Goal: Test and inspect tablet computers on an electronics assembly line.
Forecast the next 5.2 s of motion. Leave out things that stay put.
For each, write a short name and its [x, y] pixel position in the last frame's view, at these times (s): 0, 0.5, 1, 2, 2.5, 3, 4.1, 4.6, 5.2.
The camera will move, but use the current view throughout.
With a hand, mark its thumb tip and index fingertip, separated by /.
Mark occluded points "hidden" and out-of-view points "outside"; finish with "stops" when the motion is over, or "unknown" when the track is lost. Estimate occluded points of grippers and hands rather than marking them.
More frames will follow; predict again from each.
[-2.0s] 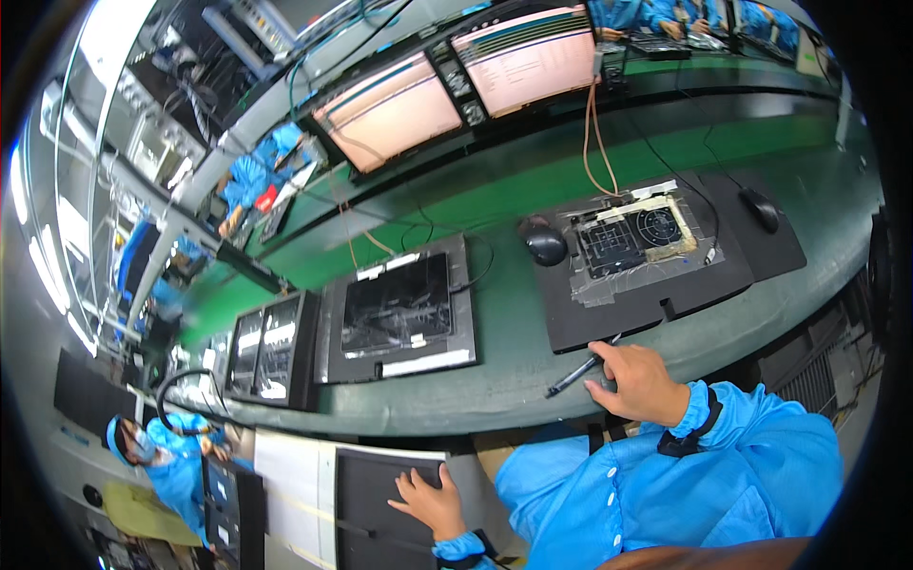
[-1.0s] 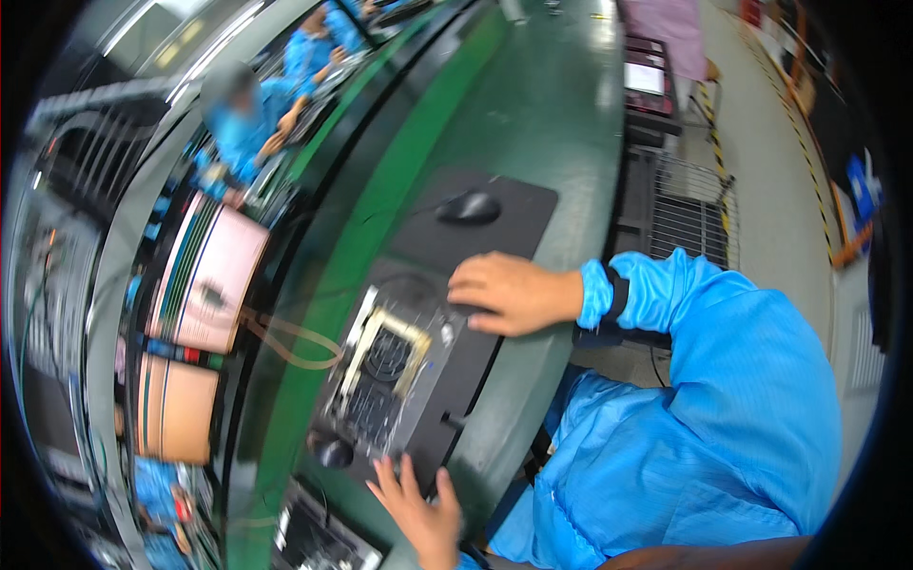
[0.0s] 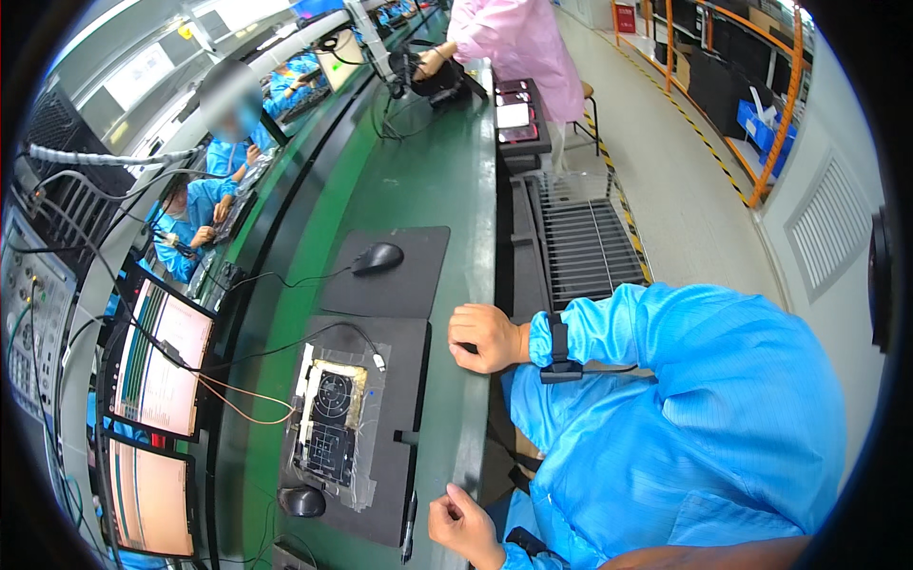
left hand: [453, 486]/[460, 504] [443, 483]/[451, 499] [436, 488]/[446, 504] [450, 494]/[448, 507] [457, 491]/[448, 505] [450, 489]/[456, 505] [524, 460]/[512, 458] [529, 447]/[519, 440] outside
right hand: [455, 348]/[461, 346] [452, 342]/[457, 337] [515, 230]/[532, 224] [526, 211]/[538, 210] [560, 224]/[567, 214] [584, 272]/[585, 250] [581, 257]/[578, 239] [588, 248]/[587, 231] [591, 246]/[589, 229]

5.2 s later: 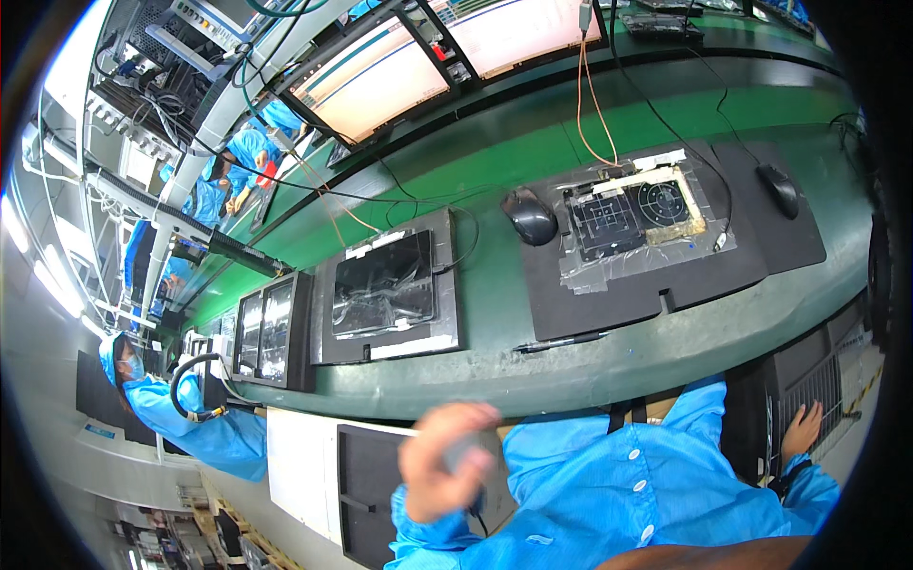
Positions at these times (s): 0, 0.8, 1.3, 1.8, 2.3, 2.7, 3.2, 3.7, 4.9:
left hand: [491, 448]/[487, 412] [401, 311]/[377, 308] [387, 304]/[367, 304] [398, 321]/[372, 312] [449, 339]/[408, 307] [455, 336]/[416, 311] stops
right hand: [805, 409]/[818, 403] [816, 463]/[813, 468] [789, 452]/[779, 455] [789, 470]/[779, 464] [828, 413]/[839, 407] [783, 398]/[798, 386] stops

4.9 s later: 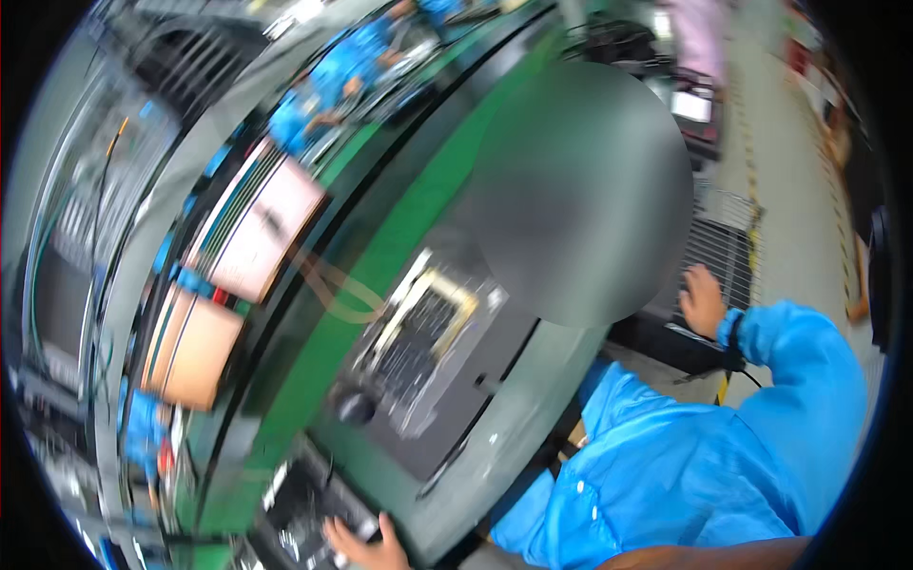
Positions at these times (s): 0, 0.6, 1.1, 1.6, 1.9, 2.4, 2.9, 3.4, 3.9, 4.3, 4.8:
right hand: [685, 296]/[689, 274] [693, 270]/[694, 252] stops

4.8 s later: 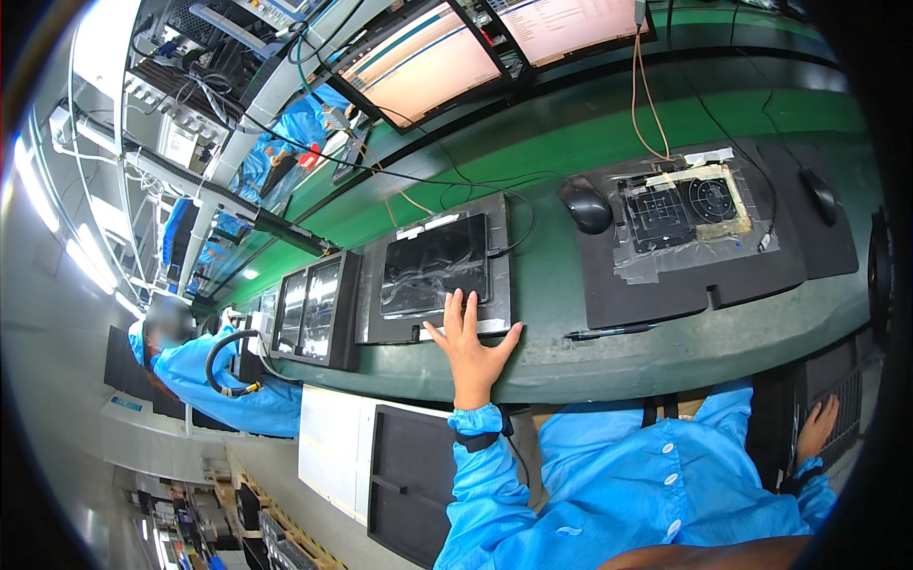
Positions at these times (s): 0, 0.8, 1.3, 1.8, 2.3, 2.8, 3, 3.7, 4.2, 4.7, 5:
left hand: [517, 328]/[472, 293] [505, 330]/[463, 296] [496, 319]/[453, 289] [510, 321]/[463, 295] [507, 331]/[466, 295] [507, 327]/[456, 291] [511, 327]/[456, 292] [514, 326]/[459, 291] [516, 326]/[452, 290] [471, 313]/[425, 307] [472, 310]/[427, 310]

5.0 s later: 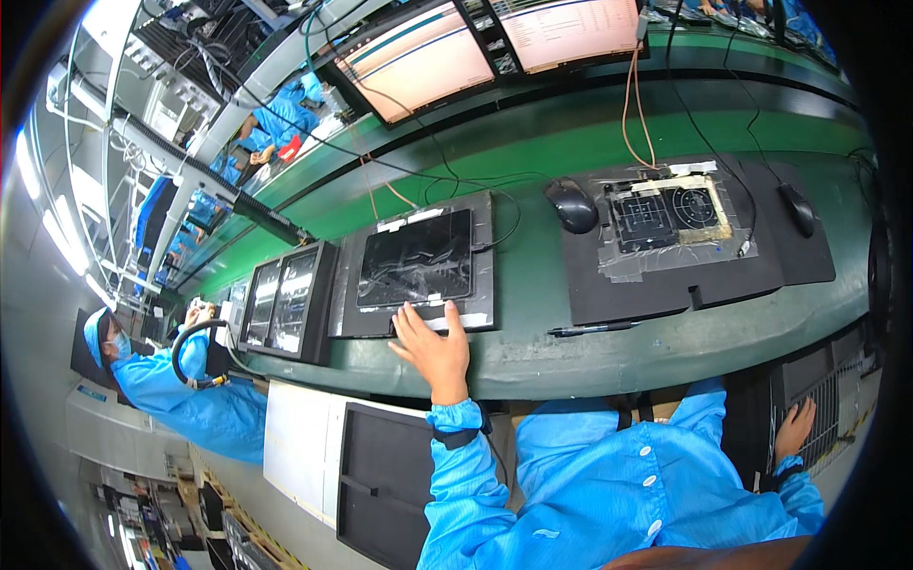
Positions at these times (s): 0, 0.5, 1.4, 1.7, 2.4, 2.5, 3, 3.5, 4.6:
black foam tray with dividers: [810, 365] [810, 365] [803, 391] [818, 452] [340, 333] [283, 329] [283, 293] [281, 294] [268, 299]
black USB cable: [509, 232] [509, 232] [509, 232] [509, 232] [509, 232] [509, 232] [509, 232] [509, 232] [502, 205]
left hand: [451, 307]/[404, 305] [448, 311]/[413, 308] [414, 312]/[395, 301] [561, 457]/[540, 385] [335, 423]/[303, 407] [288, 401]/[264, 384] [272, 333]/[264, 340] [268, 341]/[265, 339] [464, 307]/[424, 259]
right hand: [798, 407]/[809, 398] [796, 406]/[808, 396] [806, 437]/[799, 431] [788, 534]/[788, 523] [604, 382]/[593, 336] [587, 391]/[575, 370] [600, 389]/[590, 376] [596, 391]/[586, 376] [481, 254]/[483, 243]

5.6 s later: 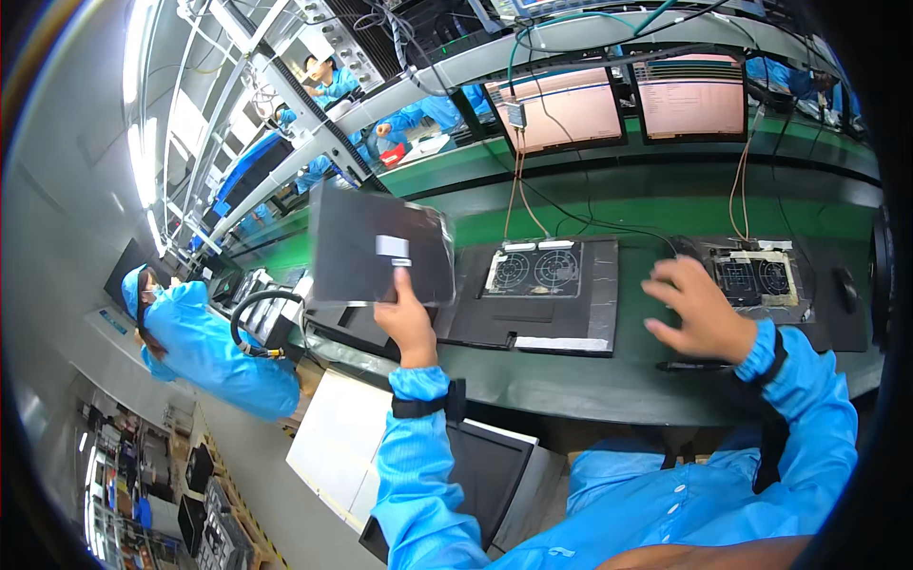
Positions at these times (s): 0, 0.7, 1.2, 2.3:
black tablet in plastic film: [382, 249] [383, 284] stops
left hand: [402, 272]/[403, 270] [413, 254]/[401, 262] [421, 297]/[400, 295] [390, 314]/[348, 335]
right hand: [654, 328]/[649, 287] [712, 436]/[716, 414] [695, 440]/[697, 423] [675, 434]/[679, 428]

